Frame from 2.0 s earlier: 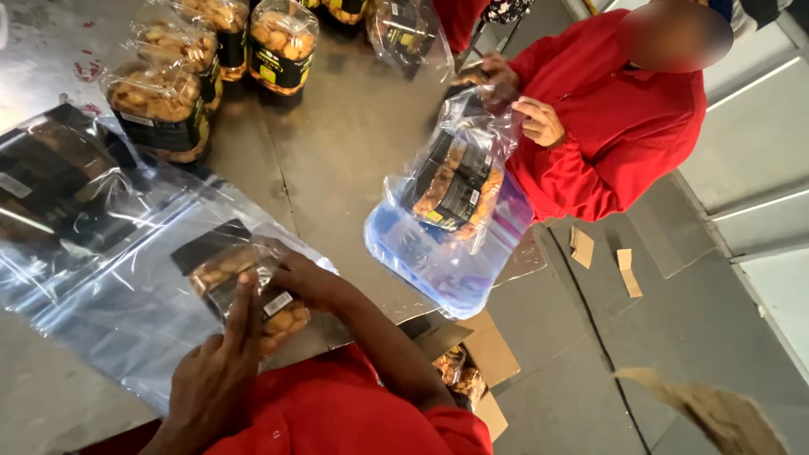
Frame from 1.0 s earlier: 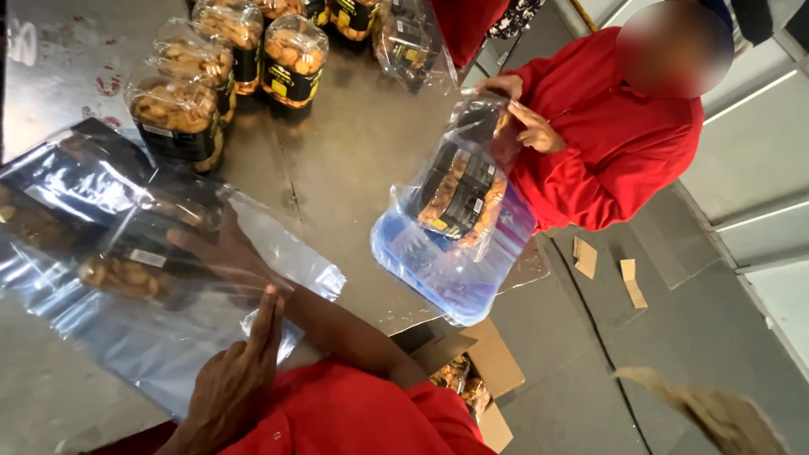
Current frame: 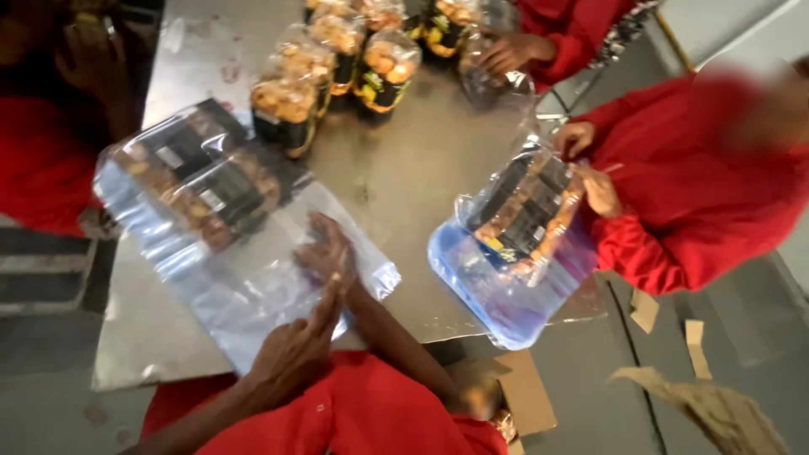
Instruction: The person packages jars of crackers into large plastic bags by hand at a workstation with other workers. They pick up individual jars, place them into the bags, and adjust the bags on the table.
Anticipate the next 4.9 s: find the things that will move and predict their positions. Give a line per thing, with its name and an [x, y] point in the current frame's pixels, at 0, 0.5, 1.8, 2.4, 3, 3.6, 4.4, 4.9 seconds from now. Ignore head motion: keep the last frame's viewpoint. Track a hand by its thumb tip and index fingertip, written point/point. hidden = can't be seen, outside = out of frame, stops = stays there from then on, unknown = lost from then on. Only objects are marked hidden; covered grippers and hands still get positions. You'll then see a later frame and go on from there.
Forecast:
cracker jar with black lid: [283, 114] [283, 114] [425, 267] [436, 271] [455, 267] [451, 269] [449, 270] [446, 282]
left hand: [315, 350]/[335, 294] [342, 272]/[344, 235] [411, 294]/[410, 228] [423, 311]/[429, 233] [448, 301]/[437, 231] [446, 308]/[439, 234] [441, 307]/[438, 231] [436, 318]/[448, 246]
right hand: [297, 251]/[312, 215] [428, 284]/[437, 269] [416, 300]/[449, 249] [436, 304]/[465, 243] [426, 280]/[464, 247] [431, 292]/[460, 249] [424, 286]/[461, 247] [428, 322]/[447, 257]

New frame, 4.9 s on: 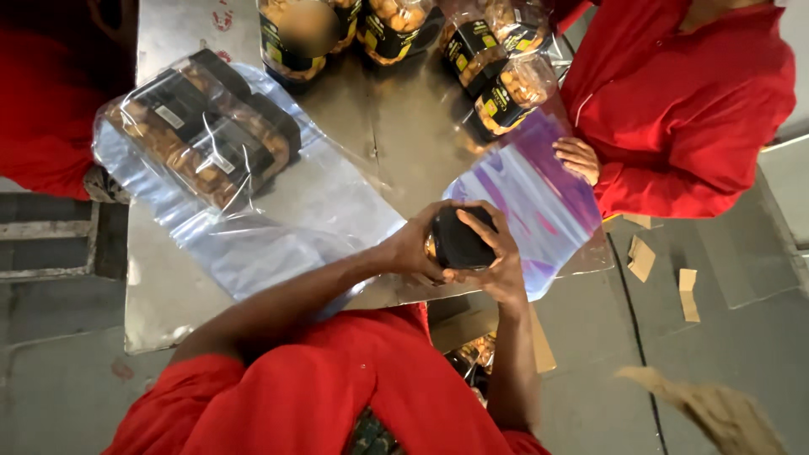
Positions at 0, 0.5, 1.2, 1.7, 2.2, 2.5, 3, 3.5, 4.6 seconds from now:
left hand: [447, 276]/[458, 203] [456, 272]/[453, 204] [458, 271]/[454, 196] [449, 263]/[464, 191] [461, 268]/[463, 195] [461, 267]/[463, 198] [460, 271]/[466, 193] [455, 268]/[465, 192] [457, 265]/[460, 187]
right hand: [442, 279]/[459, 214] [436, 266]/[468, 214] [460, 248]/[488, 210] [466, 261]/[505, 209] [449, 247]/[485, 211] [446, 249]/[485, 215] [535, 251]/[516, 210] [455, 253]/[506, 212] [526, 252]/[512, 219]

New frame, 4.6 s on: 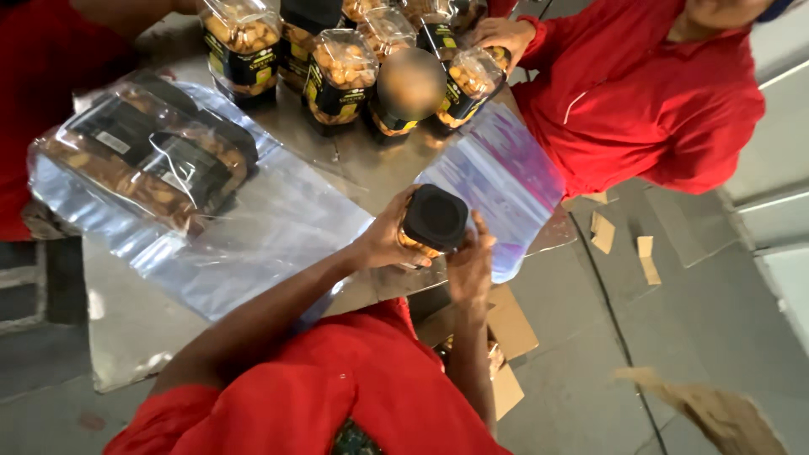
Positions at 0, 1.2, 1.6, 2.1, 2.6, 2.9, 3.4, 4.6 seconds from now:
clear plastic bag: [192, 196] [192, 196] [207, 207] [213, 199] [214, 196] [207, 199] [216, 204] [198, 205]
cracker jar with black lid: [430, 224] [427, 225] [426, 228] [428, 221] [430, 222] [418, 254] [364, 247] [250, 207]
left hand: [426, 262]/[421, 183] [339, 274]/[346, 249] [310, 289]/[316, 275] [315, 296]/[325, 272] [314, 271]/[317, 266] [314, 269]/[319, 247] [308, 284]/[318, 237] [318, 305]/[330, 261]
right hand: [493, 241]/[477, 210] [406, 263]/[446, 216] [408, 265]/[446, 218] [409, 254]/[456, 211] [416, 256]/[460, 212] [426, 284]/[443, 226] [368, 261]/[381, 213] [307, 253]/[306, 210]

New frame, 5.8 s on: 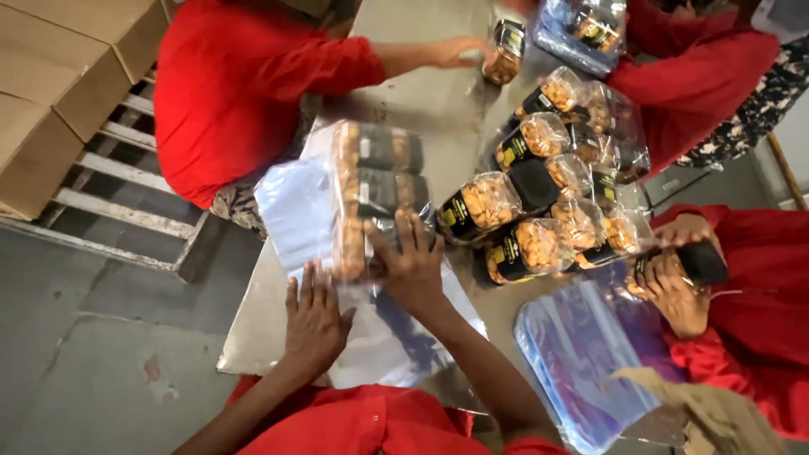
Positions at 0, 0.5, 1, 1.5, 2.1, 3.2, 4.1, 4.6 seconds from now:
clear plastic bag: [377, 205] [399, 111] [402, 118] [399, 121] [395, 115] [416, 104] [471, 62] [506, 70]
cracker jar with black lid: [382, 193] [403, 105] [407, 112] [404, 113] [398, 109] [420, 100] [474, 72] [507, 52]
cracker jar with black lid: [379, 243] [387, 135] [390, 143] [387, 145] [383, 141] [403, 127] [460, 95] [497, 79]
cracker jar with black lid: [379, 148] [418, 81] [422, 87] [419, 86] [412, 80] [438, 78] [482, 45] [515, 29]
right hand: [366, 267]/[367, 221] [370, 155]/[373, 115] [367, 188]/[364, 141] [381, 181]/[355, 156] [381, 186]/[365, 159] [398, 162]/[383, 142] [468, 122]/[473, 102] [480, 138]/[484, 123]

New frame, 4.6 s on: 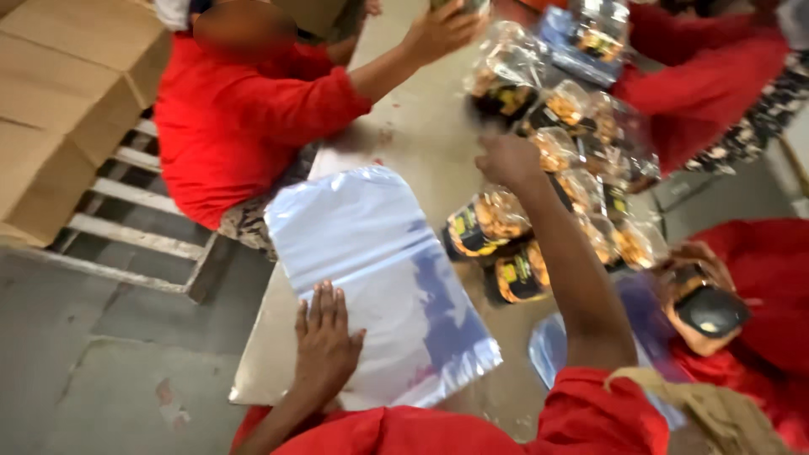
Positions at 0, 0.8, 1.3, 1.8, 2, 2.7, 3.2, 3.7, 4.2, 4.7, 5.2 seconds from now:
cracker jar with black lid: [521, 273] [527, 267] [509, 316] [494, 363] [504, 344] [544, 372] [543, 375] [553, 376] stops
left hand: [362, 331]/[338, 290] [349, 330]/[340, 299] [427, 360]/[431, 349] [472, 307]/[495, 339] [499, 350]/[517, 316] [517, 413]/[536, 322] [529, 409]/[530, 330] [535, 407]/[532, 332] [519, 411]/[545, 337] [534, 408]/[538, 334] [534, 405]/[533, 324]
right hand: [481, 161]/[485, 145] [520, 270]/[566, 248] [536, 348]/[572, 315] [472, 417]/[472, 415] [488, 415]/[478, 404] [541, 410]/[594, 375] [522, 391]/[568, 362] [520, 375]/[574, 370] [526, 409]/[558, 352] [518, 395]/[567, 359] [522, 384]/[571, 354]

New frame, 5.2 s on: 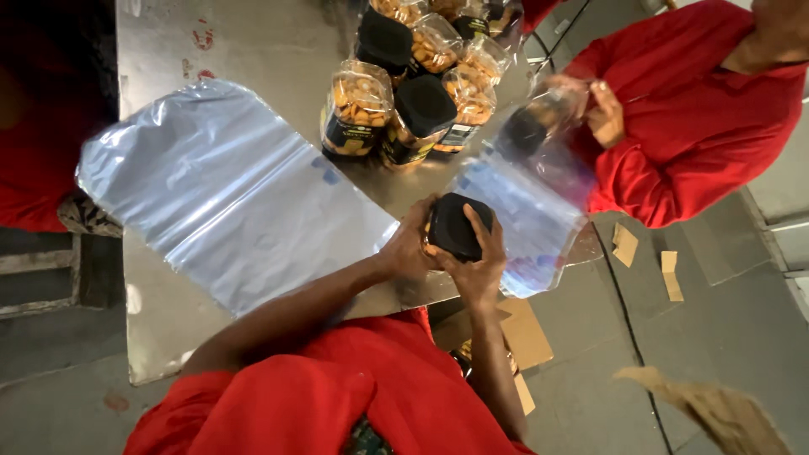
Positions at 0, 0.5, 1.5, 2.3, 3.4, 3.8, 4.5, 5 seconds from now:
right hand: [434, 250]/[469, 206] [447, 271]/[473, 228] [452, 267]/[487, 209] [439, 250]/[468, 215] [515, 253]/[532, 216] [504, 235]/[507, 199] [496, 251]/[483, 219] [501, 238]/[483, 207]

